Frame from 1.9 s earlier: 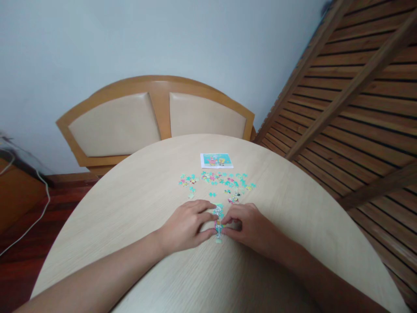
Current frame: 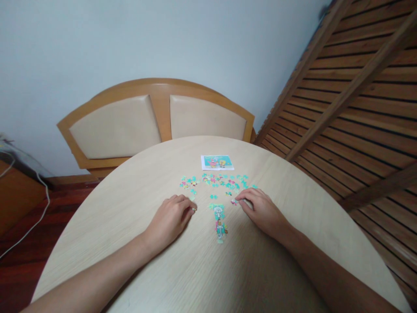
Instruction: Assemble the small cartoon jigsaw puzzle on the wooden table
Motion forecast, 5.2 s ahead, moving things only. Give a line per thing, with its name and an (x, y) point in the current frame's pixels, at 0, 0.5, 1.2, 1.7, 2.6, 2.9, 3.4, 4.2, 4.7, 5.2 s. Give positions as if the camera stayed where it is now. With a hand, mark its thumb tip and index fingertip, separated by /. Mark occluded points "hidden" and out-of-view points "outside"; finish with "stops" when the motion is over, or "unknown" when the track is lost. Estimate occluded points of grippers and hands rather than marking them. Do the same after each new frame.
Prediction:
yellow and dark green jigsaw piece: (194, 210) (213, 222) (214, 226) (207, 219) hidden hidden hidden hidden hidden hidden
yellow, white and black jigsaw piece: (242, 202) (242, 202) (242, 202) (241, 209) (240, 219) (231, 224) stops
teal jigsaw piece with yellow and dark patch: (229, 193) (229, 193) (229, 193) (229, 193) (229, 193) (229, 193) (229, 193) (229, 193) (231, 200) (234, 208)
left hand: (193, 210)/(196, 211) (213, 221)/(217, 222) (212, 225)/(217, 227) (204, 219)/(212, 218) (216, 242)/(225, 236) stops
right hand: (240, 200)/(236, 201) (227, 217)/(223, 217) (238, 222)/(245, 229) (236, 205)/(232, 202) (241, 220)/(236, 223) (231, 223)/(227, 223) (230, 220)/(226, 219) (244, 201)/(240, 196) (228, 214)/(221, 201) (232, 210)/(221, 204)

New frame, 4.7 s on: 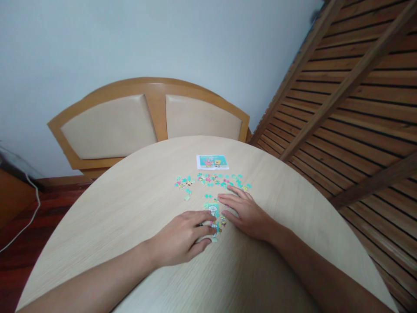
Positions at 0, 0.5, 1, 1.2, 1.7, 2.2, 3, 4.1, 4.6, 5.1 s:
teal jigsaw piece with yellow and dark patch: (226, 199) (228, 206) (232, 216) (233, 220) (234, 221) (229, 231) (233, 232) stops
left hand: (209, 240)/(219, 235) (209, 240)/(218, 235) (209, 241)/(219, 235) (209, 240)/(219, 235) (209, 240)/(219, 235) (209, 240)/(219, 235) (209, 240)/(219, 235) (190, 186)/(185, 185) (188, 184)/(186, 185) (190, 187)/(191, 186)
right hand: (222, 212)/(216, 201) (226, 209)/(216, 203) (237, 220)/(234, 225) (240, 233)/(238, 239) (237, 225)/(235, 220) (234, 235)/(223, 228) (232, 236)/(220, 222) (233, 213)/(226, 205) (233, 211)/(226, 205) (229, 215)/(228, 205)

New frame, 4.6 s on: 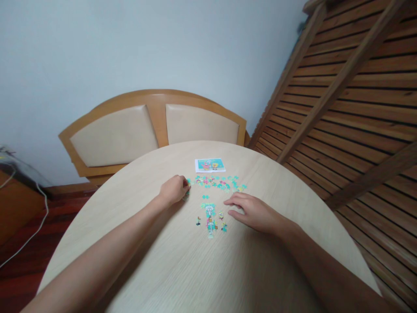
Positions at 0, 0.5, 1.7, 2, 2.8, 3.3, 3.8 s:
yellow jigsaw piece: (189, 186) (192, 187) (220, 222) stops
left hand: (188, 187)/(186, 187) (189, 190)/(190, 188) (213, 235)/(219, 216) (213, 235)/(217, 222) (222, 244)/(222, 230) (224, 264)/(226, 234) (223, 261)/(225, 232)
right hand: (229, 211)/(223, 205) (225, 214)/(225, 205) (222, 221)/(219, 223) (221, 225)/(218, 227) (225, 215)/(222, 213) (226, 217)/(222, 213) (226, 219)/(222, 214)

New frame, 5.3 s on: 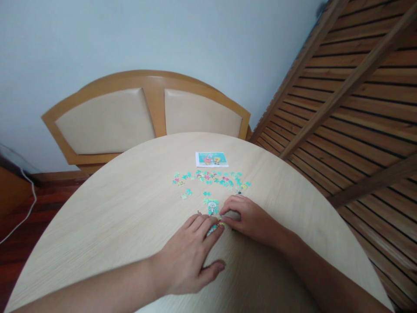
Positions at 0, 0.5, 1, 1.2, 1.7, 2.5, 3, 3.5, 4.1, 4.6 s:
left hand: (224, 267)/(228, 231) (218, 268)/(227, 230) (216, 268)/(226, 232) (217, 268)/(226, 233) (216, 267)/(225, 232) (216, 268)/(226, 231) (217, 267)/(225, 231) (218, 267)/(226, 232) (206, 219)/(209, 209) (206, 226)/(214, 209)
right hand: (221, 219)/(221, 217) (239, 231)/(236, 223) (233, 227)/(231, 224) (233, 227)/(231, 224) (233, 228)/(232, 225) (229, 228)/(225, 222) (228, 230)/(226, 226) (226, 231)/(228, 229) (230, 220)/(227, 224) (229, 215)/(226, 218)

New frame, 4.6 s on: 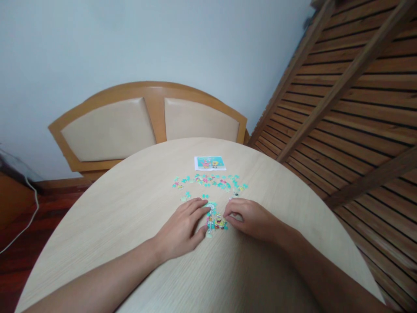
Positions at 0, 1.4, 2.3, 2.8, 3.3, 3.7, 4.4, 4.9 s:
teal and yellow jigsaw piece: (214, 178) (213, 177) (217, 204) (216, 220) (220, 219) stops
left hand: (206, 227)/(213, 210) (207, 228)/(214, 215) (207, 230)/(215, 216) (206, 231)/(215, 218) (207, 231)/(214, 219) (207, 232)/(215, 219) (211, 234)/(220, 222) (211, 235)/(220, 222)
right hand: (227, 215)/(225, 219) (211, 180)/(213, 179) (217, 202)/(212, 201) (220, 225)/(215, 225) (224, 224)/(221, 219) (229, 217)/(225, 217) (224, 212)/(221, 206) (224, 213)/(222, 204)

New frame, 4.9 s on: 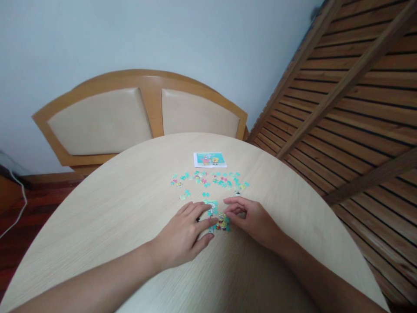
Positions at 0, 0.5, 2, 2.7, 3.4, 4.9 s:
teal and yellow jigsaw piece: (223, 217) (223, 216) (224, 219) (233, 223) (228, 217) (225, 216)
left hand: (212, 235)/(220, 222) (211, 235)/(221, 221) (222, 255)/(229, 230) (221, 256)/(230, 230) (220, 255)/(229, 230) (219, 251)/(230, 228)
right hand: (225, 212)/(222, 203) (224, 212)/(222, 201) (226, 221)/(220, 204) (231, 219)/(229, 202) (227, 213)/(227, 198) (226, 219)/(220, 210)

